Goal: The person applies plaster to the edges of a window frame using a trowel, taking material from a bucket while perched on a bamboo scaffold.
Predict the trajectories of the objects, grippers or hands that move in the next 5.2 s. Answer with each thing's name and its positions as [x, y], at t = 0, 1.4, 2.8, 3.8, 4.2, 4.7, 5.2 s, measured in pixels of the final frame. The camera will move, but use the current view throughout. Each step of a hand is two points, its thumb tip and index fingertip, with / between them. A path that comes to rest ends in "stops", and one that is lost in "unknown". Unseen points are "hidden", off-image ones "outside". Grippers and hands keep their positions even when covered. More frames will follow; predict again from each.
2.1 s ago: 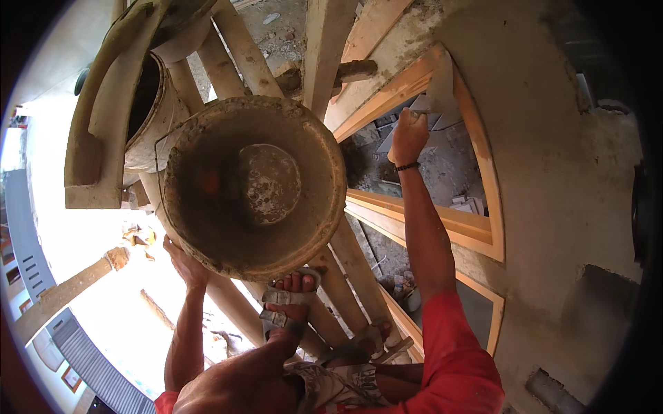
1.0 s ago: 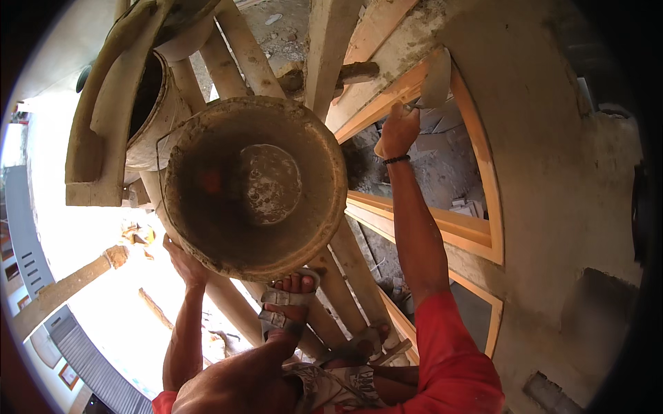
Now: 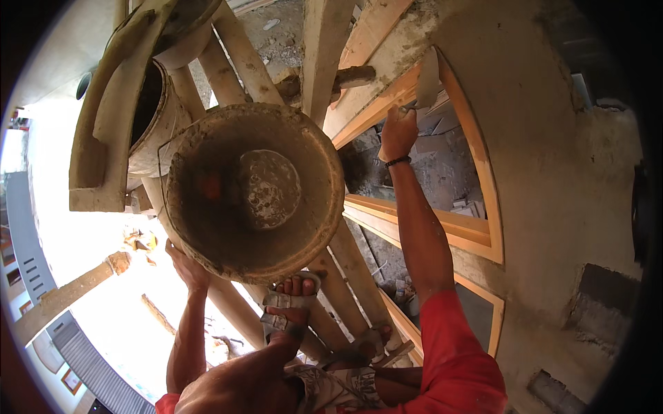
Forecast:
metal trowel with wooden handle: [426, 89] [434, 97] [430, 93] [426, 103] [433, 105] [433, 99] [437, 103]
right hand: [395, 106]/[399, 115] [403, 116]/[404, 127] [400, 117]/[403, 126] [406, 130]/[415, 135] [404, 132]/[413, 137] [405, 131]/[414, 130] [405, 129]/[418, 130]

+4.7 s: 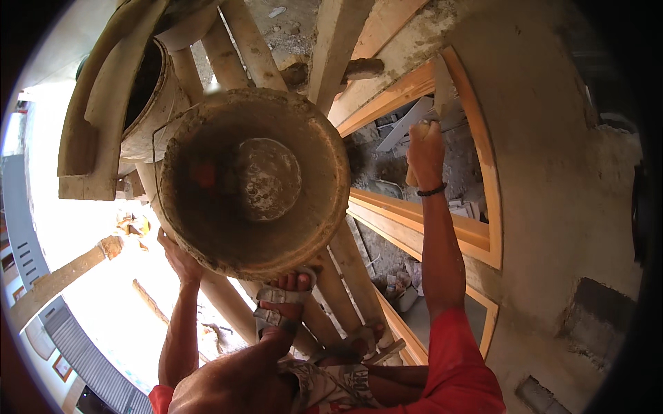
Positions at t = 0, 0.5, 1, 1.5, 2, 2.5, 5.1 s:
metal trowel with wooden handle: [443, 97] [448, 101] [449, 96] [451, 93] [430, 95] [407, 101] [425, 92]
left hand: [182, 231]/[165, 223] [183, 233]/[162, 224] [183, 228]/[162, 224] [184, 230]/[163, 226] [184, 230]/[164, 222] [185, 233]/[166, 222] [189, 253]/[165, 233]
right hand: [412, 127]/[421, 126] [413, 125]/[425, 127] [415, 123]/[427, 123] [416, 125]/[426, 126] [401, 125]/[412, 126] [385, 127]/[395, 127] [413, 111]/[403, 114]

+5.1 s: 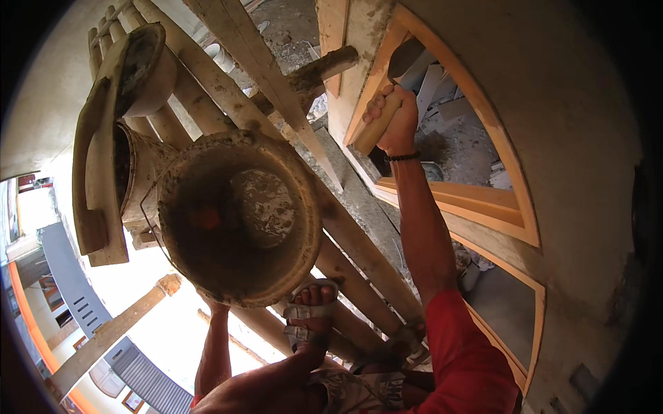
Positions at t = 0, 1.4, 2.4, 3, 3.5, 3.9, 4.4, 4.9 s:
metal trowel with wooden handle: [402, 64] [402, 119] [416, 91] [420, 71] [424, 61] [393, 88] [392, 77] [425, 64]
left hand: [226, 281]/[202, 268] [226, 275]/[201, 264] [218, 273]/[200, 260] [219, 268]/[197, 260] [209, 265]/[195, 262] [212, 264]/[197, 262] [213, 270]/[196, 265] [216, 269]/[196, 262]
right hand: [396, 89]/[386, 96] [388, 142]/[395, 141] [397, 132]/[402, 130] [408, 115]/[417, 107] [400, 113]/[411, 108] [384, 122]/[396, 117] [377, 123]/[389, 120] [397, 113]/[407, 106]

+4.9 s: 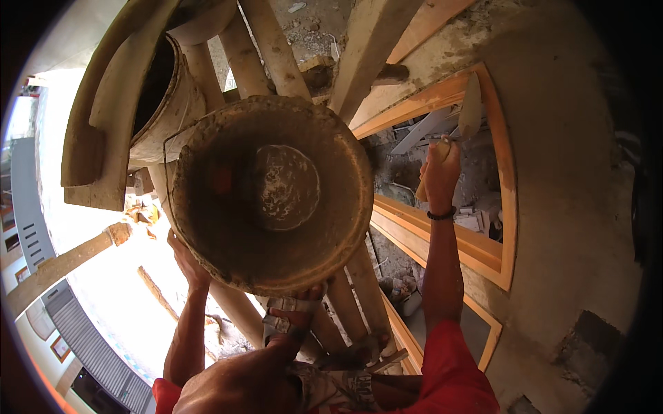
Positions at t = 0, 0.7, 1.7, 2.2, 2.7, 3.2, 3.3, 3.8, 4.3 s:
metal trowel with wooden handle: [469, 114] [454, 159] [482, 156] [481, 139] [470, 110] [466, 116] [447, 119] [485, 215] [486, 181]
right hand: [429, 144]/[437, 141] [426, 187]/[427, 184] [441, 173]/[444, 173] [443, 156]/[448, 158] [436, 132]/[445, 135] [433, 141]/[444, 143] [426, 153]/[434, 155] [449, 236]/[451, 233] [452, 209]/[457, 208]

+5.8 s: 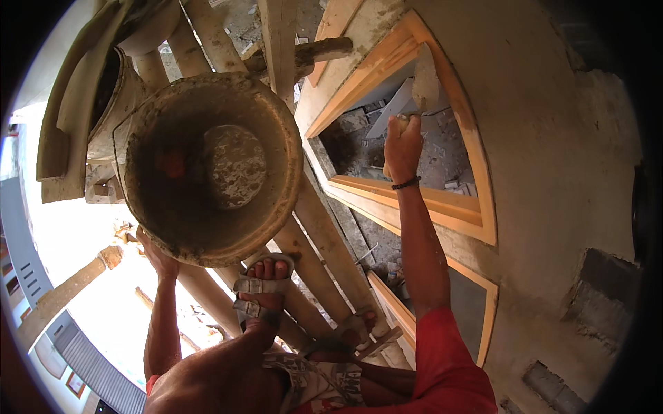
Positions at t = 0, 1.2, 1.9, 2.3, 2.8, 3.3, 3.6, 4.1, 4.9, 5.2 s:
metal trowel with wooden handle: [424, 89] [466, 183] [454, 152] [464, 173] [457, 160] [448, 149] [451, 137] [449, 133] [432, 86] [429, 86]
right hand: [394, 121]/[405, 122] [432, 206]/[433, 205] [425, 185]/[430, 186] [426, 195]/[431, 194] [421, 184]/[423, 184] [419, 178]/[419, 179] [420, 167]/[420, 168] [419, 163]/[419, 165] [401, 117]/[404, 120] [396, 113]/[398, 118]

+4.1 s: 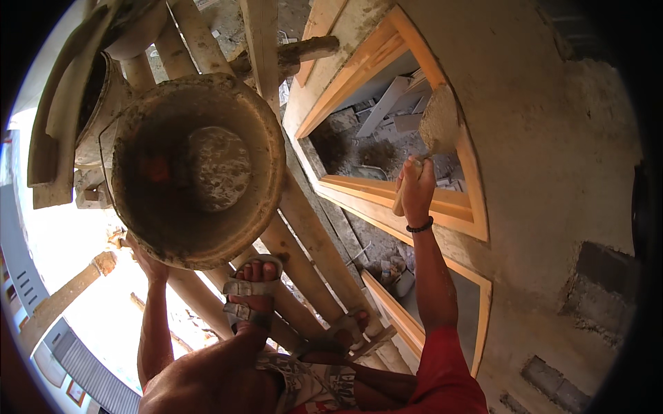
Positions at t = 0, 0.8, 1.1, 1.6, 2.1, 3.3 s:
metal trowel with wooden handle: [438, 128] [420, 82] [417, 82] [414, 66] [401, 53] [391, 55]
right hand: [408, 160]/[408, 162] [389, 114]/[392, 117] [384, 110]/[386, 115] [379, 96]/[386, 100] [370, 85]/[379, 89] [365, 93]/[377, 93]

